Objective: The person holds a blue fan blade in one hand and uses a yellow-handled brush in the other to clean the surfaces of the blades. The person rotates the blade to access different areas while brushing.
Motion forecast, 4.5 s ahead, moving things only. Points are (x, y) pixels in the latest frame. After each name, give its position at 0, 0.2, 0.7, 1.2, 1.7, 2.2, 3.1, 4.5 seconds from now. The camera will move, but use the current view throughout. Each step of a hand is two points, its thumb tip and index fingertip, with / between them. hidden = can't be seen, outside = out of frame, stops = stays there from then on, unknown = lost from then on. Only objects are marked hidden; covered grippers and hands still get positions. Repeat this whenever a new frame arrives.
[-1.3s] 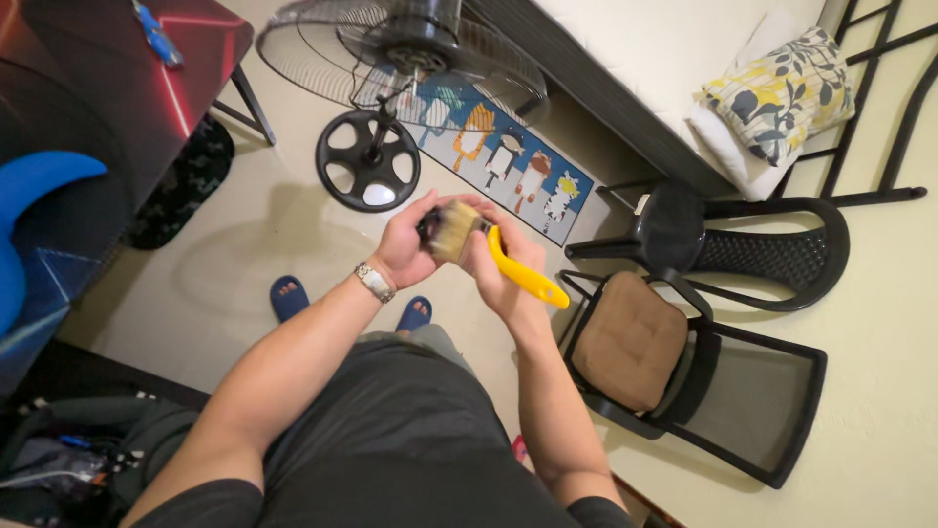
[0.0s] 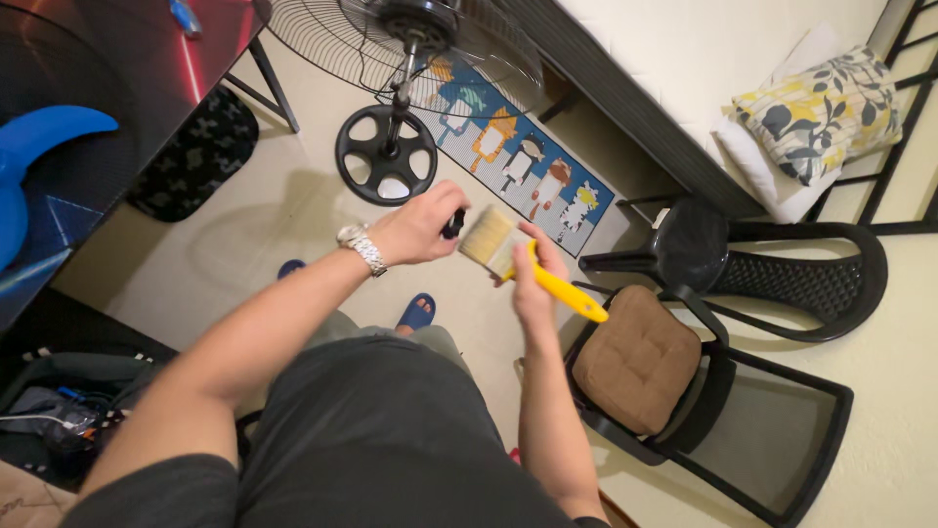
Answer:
yellow-handled paintbrush: (531, 267) (517, 266) (508, 254) (514, 254) (491, 255) (491, 252) (506, 253) (518, 240)
small black fan knob: (453, 223) (448, 234) (440, 233) (442, 228) (445, 218) (443, 220) (437, 225) (431, 215)
left hand: (449, 240)/(466, 210) (453, 229)/(475, 208) (441, 206)/(450, 223) (442, 198)/(453, 220) (443, 197)/(458, 218) (440, 190)/(454, 208) (436, 186)/(453, 209) (426, 184)/(442, 211)
right hand: (518, 245)/(520, 224) (508, 247)/(499, 227) (487, 235)/(483, 223) (495, 232)/(491, 219) (466, 241)/(461, 229) (472, 230)/(473, 216) (471, 236)/(469, 225) (484, 215)/(488, 201)

